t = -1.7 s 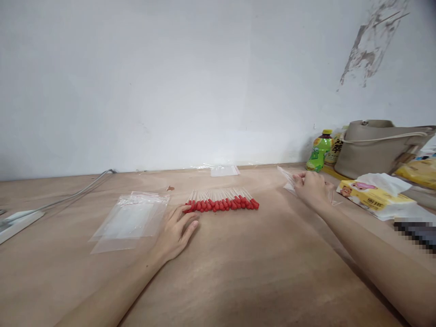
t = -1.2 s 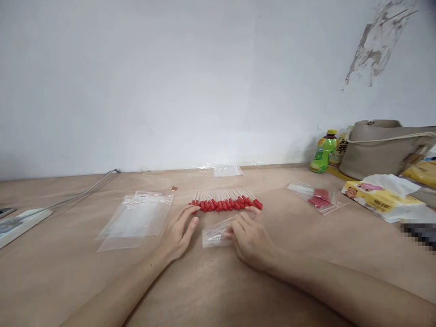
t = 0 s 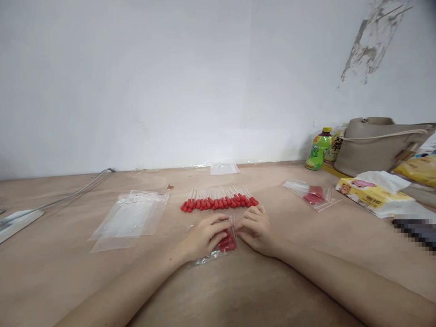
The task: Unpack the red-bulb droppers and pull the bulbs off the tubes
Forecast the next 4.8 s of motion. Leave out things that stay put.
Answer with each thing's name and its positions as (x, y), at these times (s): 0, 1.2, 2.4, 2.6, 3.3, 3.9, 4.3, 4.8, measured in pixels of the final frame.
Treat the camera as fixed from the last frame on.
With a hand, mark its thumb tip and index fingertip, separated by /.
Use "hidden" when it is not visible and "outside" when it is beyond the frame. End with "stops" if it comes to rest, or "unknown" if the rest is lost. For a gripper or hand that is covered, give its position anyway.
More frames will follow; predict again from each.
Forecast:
clear zip bag with red seal line: (215, 242) (216, 243) (215, 244) (215, 244) (214, 241) (222, 236) (221, 232) (220, 231)
left hand: (225, 233)/(237, 226) (228, 227)/(239, 229) (230, 228)/(231, 235) (231, 228)/(232, 235) (226, 228)/(226, 230) (222, 228)/(226, 211) (216, 243)/(219, 220) (216, 240)/(220, 222)
right hand: (240, 229)/(239, 232) (241, 228)/(235, 231) (242, 231)/(240, 236) (240, 235)/(239, 241) (240, 236)/(239, 240) (232, 230)/(234, 233) (230, 235)/(232, 225) (232, 232)/(233, 228)

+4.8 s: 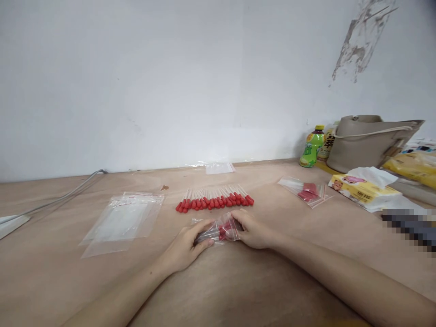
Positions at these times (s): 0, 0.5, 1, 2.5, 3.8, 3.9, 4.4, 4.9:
small bunch of red-bulb droppers: hidden (231, 224) (242, 214) (246, 197) (246, 198) (246, 198) (246, 198) hidden
single red-bulb dropper: hidden hidden hidden (268, 183) (254, 196) stops
right hand: (228, 231)/(228, 227) (236, 232)/(229, 223) (251, 215)/(247, 207) (249, 198)/(247, 193) unknown

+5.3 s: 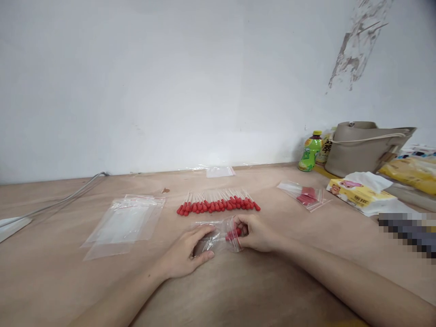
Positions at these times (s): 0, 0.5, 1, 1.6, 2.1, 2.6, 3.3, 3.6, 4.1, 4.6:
clear zip bag with red seal line: (217, 237) (213, 238) (210, 241) (209, 242) (209, 241) (209, 240) (208, 241) (206, 251) (207, 250) (150, 212)
small bunch of red-bulb droppers: (228, 236) (245, 216) (260, 186) (257, 203) (254, 202) (255, 202) (254, 201) hidden hidden hidden
left hand: (212, 254)/(216, 228) (205, 253)/(213, 233) (216, 274)/(229, 244) (216, 274)/(228, 243) unknown
right hand: (232, 243)/(235, 235) (251, 207)/(244, 204) (265, 190)/(261, 185) (259, 205)/(252, 201) (256, 208)/(249, 201) (258, 206)/(251, 201) (259, 199)/(255, 200) (250, 217)/(243, 210) (249, 211)/(245, 207) (298, 196)/(298, 195)

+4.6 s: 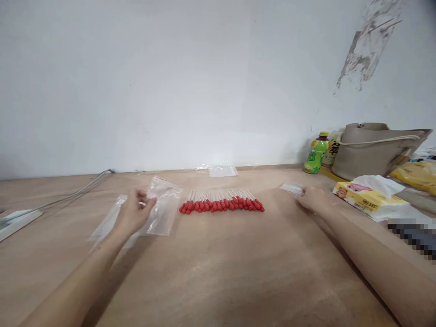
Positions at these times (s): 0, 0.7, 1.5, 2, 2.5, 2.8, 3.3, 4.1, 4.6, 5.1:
clear zip bag with red seal line: (154, 209) (136, 221) stops
clear zip bag with red seal line: (302, 193) (215, 240) (215, 243) (213, 243) (213, 242) (213, 243) (213, 237) stops
left hand: (156, 199)/(147, 197) (192, 218)/(194, 212) (231, 244)/(239, 232) (231, 241)/(239, 235) (232, 242)/(240, 234) (229, 237)/(238, 238) (226, 237)/(225, 240) (212, 248)/(214, 222) (214, 247)/(215, 227) (213, 248)/(214, 227)
right hand: (303, 198)/(302, 197) (230, 242)/(222, 247) (244, 237)/(242, 241) (240, 238)/(241, 242) (239, 241)/(239, 244) (240, 238)/(237, 243) (239, 235)/(239, 243) (229, 234)/(232, 238) (222, 241)/(221, 228) (234, 227)/(229, 224)

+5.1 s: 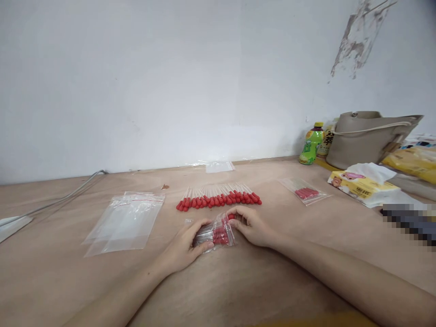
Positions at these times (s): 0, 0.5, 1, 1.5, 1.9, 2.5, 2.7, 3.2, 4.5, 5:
clear zip bag with red seal line: (213, 233) (212, 233) (209, 234) (209, 234) (212, 232) (211, 236) (212, 234) (212, 234) (200, 237) (200, 238)
small bunch of red-bulb droppers: (225, 221) (246, 187) (216, 191) (223, 197) (226, 195) (226, 195) (226, 195) (226, 195) hidden hidden
small bunch of red-bulb droppers: (213, 236) (213, 236) (212, 238) (212, 238) (213, 237) (215, 239) (218, 236) (223, 232) (226, 188) (227, 189)
left hand: (211, 244)/(212, 223) (210, 244)/(212, 224) (211, 245)/(215, 227) (210, 246)/(214, 226) (211, 245)/(215, 225) (213, 246)/(217, 227) stops
right hand: (231, 221)/(226, 219) (257, 181)/(252, 176) (214, 190)/(208, 190) (222, 202)/(220, 200) (227, 233)/(226, 229) (230, 253)/(225, 236) (227, 238)/(227, 229) (232, 236)/(231, 232) (225, 190)/(219, 188) (222, 187)/(220, 187)

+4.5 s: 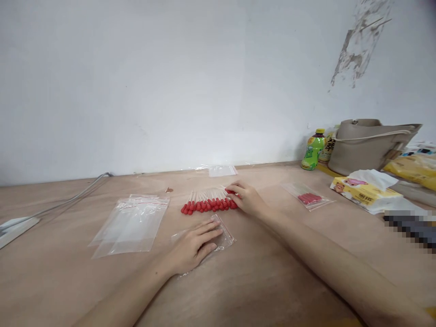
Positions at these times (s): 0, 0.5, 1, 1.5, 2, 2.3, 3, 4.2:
clear zip bag with red seal line: (207, 240) (207, 241) (206, 240) (205, 241) (206, 249) (207, 251) (134, 221) (134, 223)
clear zip bag with red seal line: (307, 196) (307, 196) (307, 196) (307, 196) (307, 196) (307, 196) (305, 194) (229, 245)
small bunch of red-bulb droppers: (231, 192) (232, 193) (233, 195) (237, 198) (239, 198) (239, 198) (239, 198) hidden
left hand: (214, 245)/(225, 232) (214, 245)/(224, 232) (215, 245)/(223, 231) (213, 245)/(222, 231) (208, 230)/(213, 231) (202, 232)/(199, 226) (134, 217)/(132, 213) (220, 196)/(218, 197)
right hand: (230, 194)/(224, 192) (226, 191)/(225, 191) (227, 192)/(225, 193) (232, 195)/(233, 199) (232, 258)/(225, 247) (246, 218)/(244, 218) (305, 199)/(301, 197) (233, 272)/(220, 248)

